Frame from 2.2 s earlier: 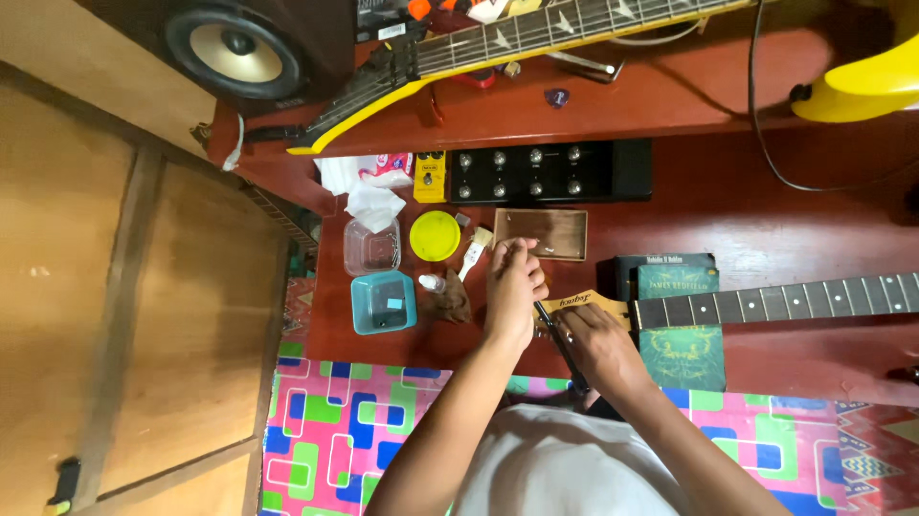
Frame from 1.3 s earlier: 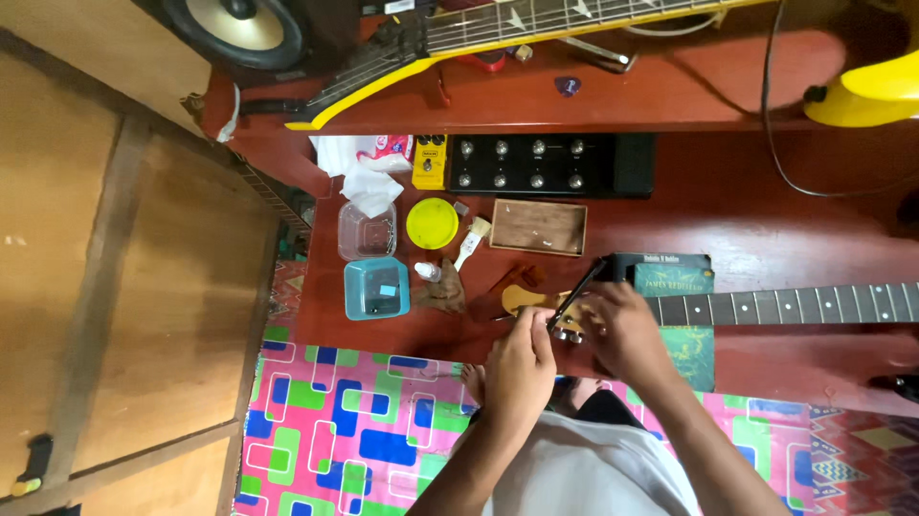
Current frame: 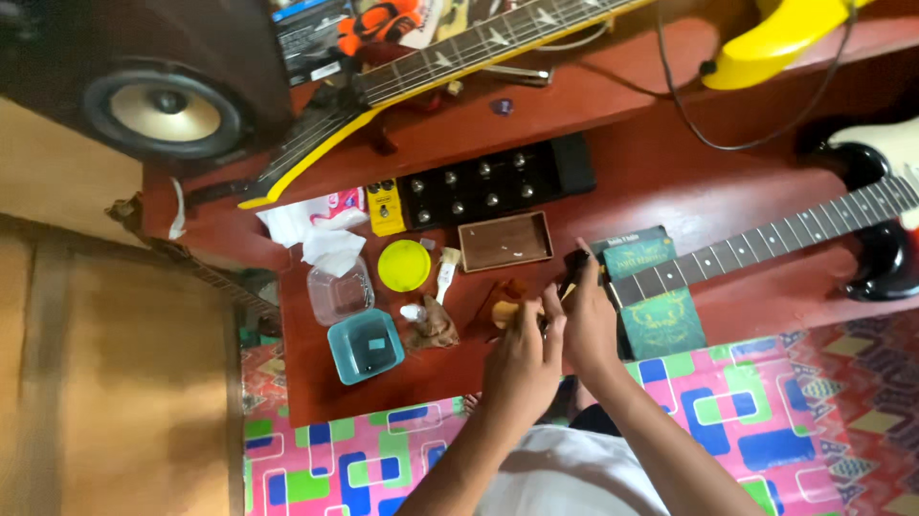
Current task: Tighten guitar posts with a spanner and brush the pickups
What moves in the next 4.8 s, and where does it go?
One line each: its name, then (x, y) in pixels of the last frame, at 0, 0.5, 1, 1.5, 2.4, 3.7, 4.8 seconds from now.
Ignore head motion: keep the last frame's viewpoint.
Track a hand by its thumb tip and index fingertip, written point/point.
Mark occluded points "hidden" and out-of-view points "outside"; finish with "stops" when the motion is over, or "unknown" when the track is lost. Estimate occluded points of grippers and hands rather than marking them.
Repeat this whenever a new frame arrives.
black Y-shaped socket spanner: (563, 291) (548, 317) (581, 337) (555, 286) (547, 344) (473, 393) (537, 332)
left hand: (561, 320)/(547, 296) (506, 280)/(519, 280) (633, 255)/(646, 257) (549, 320)/(536, 301) (609, 244)/(614, 255) (471, 292)/(496, 302) (585, 236)/(589, 235)
right hand: (552, 288)/(578, 242) (565, 306)/(576, 307) (571, 344)/(577, 335) (536, 291)/(606, 235) (521, 375)/(557, 329) (547, 325)/(558, 319) (550, 334)/(550, 318)

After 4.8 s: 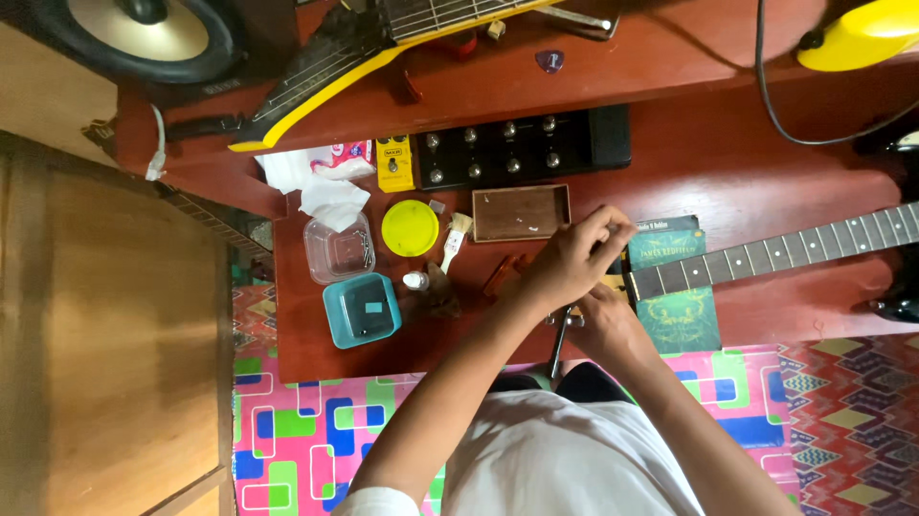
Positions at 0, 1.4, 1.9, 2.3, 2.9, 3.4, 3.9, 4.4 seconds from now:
black Y-shaped socket spanner: (561, 327) (591, 324) (587, 274) (569, 300) (599, 320) (576, 284) (588, 312) (478, 324)
left hand: (632, 230)/(634, 227) (657, 236)/(648, 243) (590, 324)/(559, 284) (535, 262)/(547, 263) (682, 244)/(679, 249) (561, 307)/(548, 285) (585, 229)/(587, 234) (483, 202)/(507, 217)
right hand: (565, 322)/(568, 305) (568, 340)/(593, 310) (574, 255)/(623, 211) (592, 280)/(602, 278) (584, 326)/(593, 310) (557, 285)/(657, 218) (610, 325)/(623, 351) (564, 361)/(553, 342)

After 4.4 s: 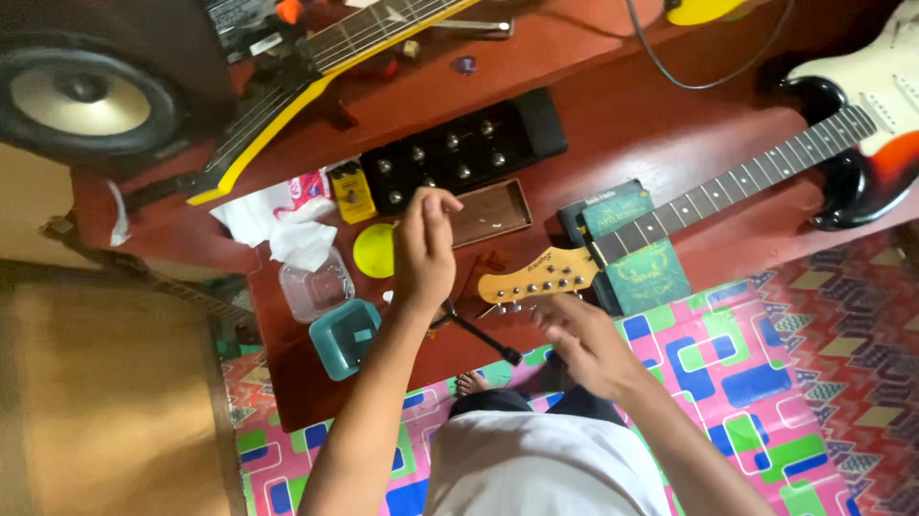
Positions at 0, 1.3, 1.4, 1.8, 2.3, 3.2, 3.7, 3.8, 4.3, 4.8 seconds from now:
black Y-shaped socket spanner: (454, 315) (401, 464) (397, 465) (342, 485) (292, 468) (395, 477) (494, 391) (504, 384) (534, 382) (534, 380)
left hand: (431, 201)/(457, 212) (381, 345)/(408, 355) (377, 348)/(405, 359) (310, 378)/(333, 389) (253, 387)/(264, 394) (442, 355)/(444, 370) (504, 302)/(504, 303) (506, 297)/(506, 299) (507, 307)/(505, 301) (510, 308)/(505, 301)
right hand: (542, 331)/(530, 320) (524, 312)/(519, 326) (525, 312)/(523, 329) (433, 361)/(438, 372) (374, 332)/(370, 339) (444, 374)/(440, 366) (512, 300)/(511, 298) (513, 297)/(508, 294) (510, 303)/(507, 296) (518, 299)/(510, 300)

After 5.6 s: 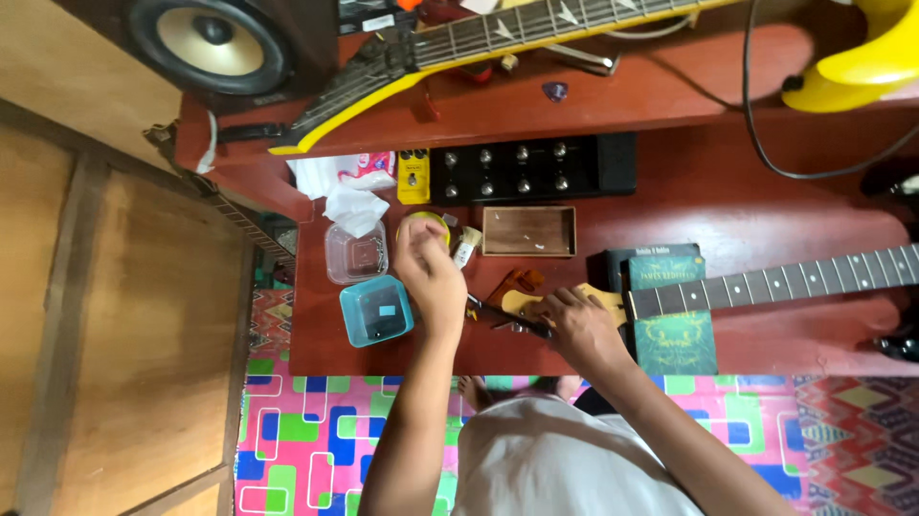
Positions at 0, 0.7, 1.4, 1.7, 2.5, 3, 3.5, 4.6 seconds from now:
black Y-shaped socket spanner: (485, 310) (468, 327) (481, 374) (493, 420) (471, 409) (470, 392) (478, 381) (510, 399)
left hand: (426, 230)/(443, 235) (423, 252)/(447, 265) (431, 296)/(454, 302) (461, 318)/(475, 328) (470, 338)/(475, 346) (493, 327)/(498, 332) (507, 316)/(511, 330) (510, 325)/(526, 337)

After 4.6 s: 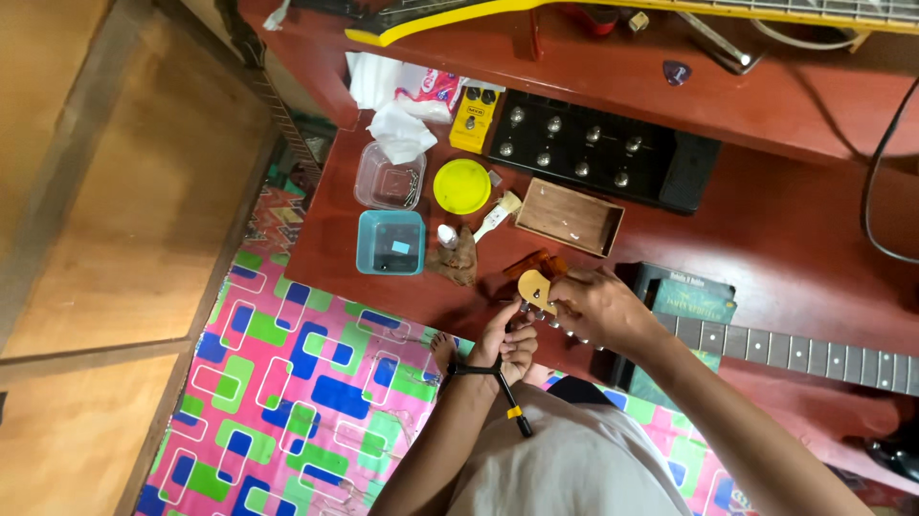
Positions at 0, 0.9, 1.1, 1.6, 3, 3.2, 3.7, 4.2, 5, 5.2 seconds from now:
black Y-shaped socket spanner: (497, 370) (503, 373) (502, 372) (496, 382) (548, 284) (550, 295) (591, 334) (575, 264) (567, 323) (568, 325)
left hand: (520, 300)/(533, 316) (519, 304)/(534, 316) (522, 300)/(535, 315) (519, 309)/(533, 326) (553, 184)/(563, 217) (565, 190)/(578, 229) (621, 211)/(611, 252) (577, 313)/(544, 267) (704, 251)/(704, 258) (712, 248)/(720, 263)
right hand: (556, 308)/(567, 306) (545, 315)/(555, 300) (549, 313)/(561, 308) (551, 313)/(565, 306) (552, 309)/(570, 278) (553, 308)/(564, 285) (560, 297)/(565, 260) (553, 251)/(590, 223) (540, 347)/(542, 375) (568, 307)/(599, 298)

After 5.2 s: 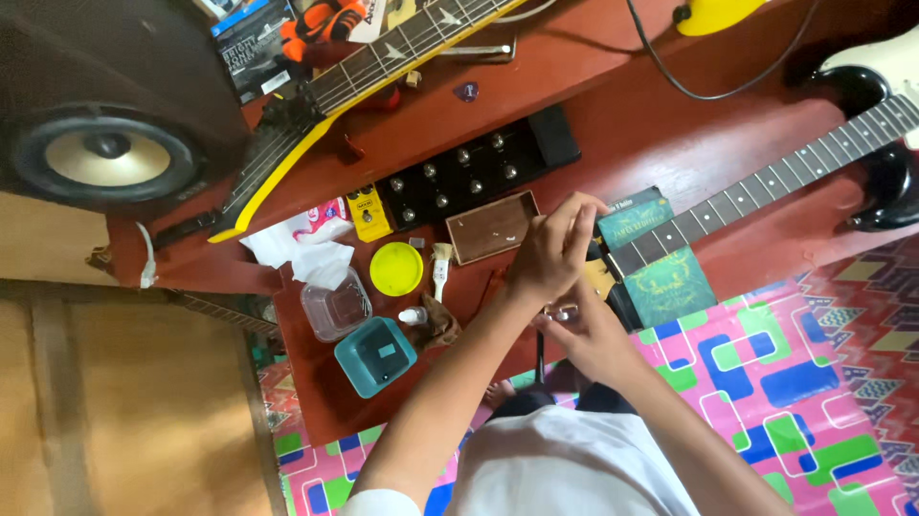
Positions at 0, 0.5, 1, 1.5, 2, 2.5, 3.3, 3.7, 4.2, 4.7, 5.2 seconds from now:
black Y-shaped socket spanner: (541, 337) (533, 284) (545, 324) (483, 343) outside (366, 511) (332, 514) (345, 506) stops
left hand: (589, 209)/(607, 211) (498, 312)/(506, 295) (520, 232)/(534, 238) (474, 212)/(517, 225) (344, 432)/(373, 418) (355, 402)/(384, 408) (345, 410)/(365, 414) (346, 411)/(359, 412) (347, 410)/(360, 418) (344, 407)/(359, 414) (347, 403)/(364, 408)
right hand: (534, 320)/(553, 292) (512, 286)/(552, 207) (565, 361)/(554, 325) (581, 339)/(559, 316) (519, 326)/(525, 311) (377, 372)/(372, 373) (367, 388)/(374, 384) (367, 395)/(372, 389) (366, 394)/(376, 382) (367, 382)/(372, 374) (367, 381)/(369, 373)

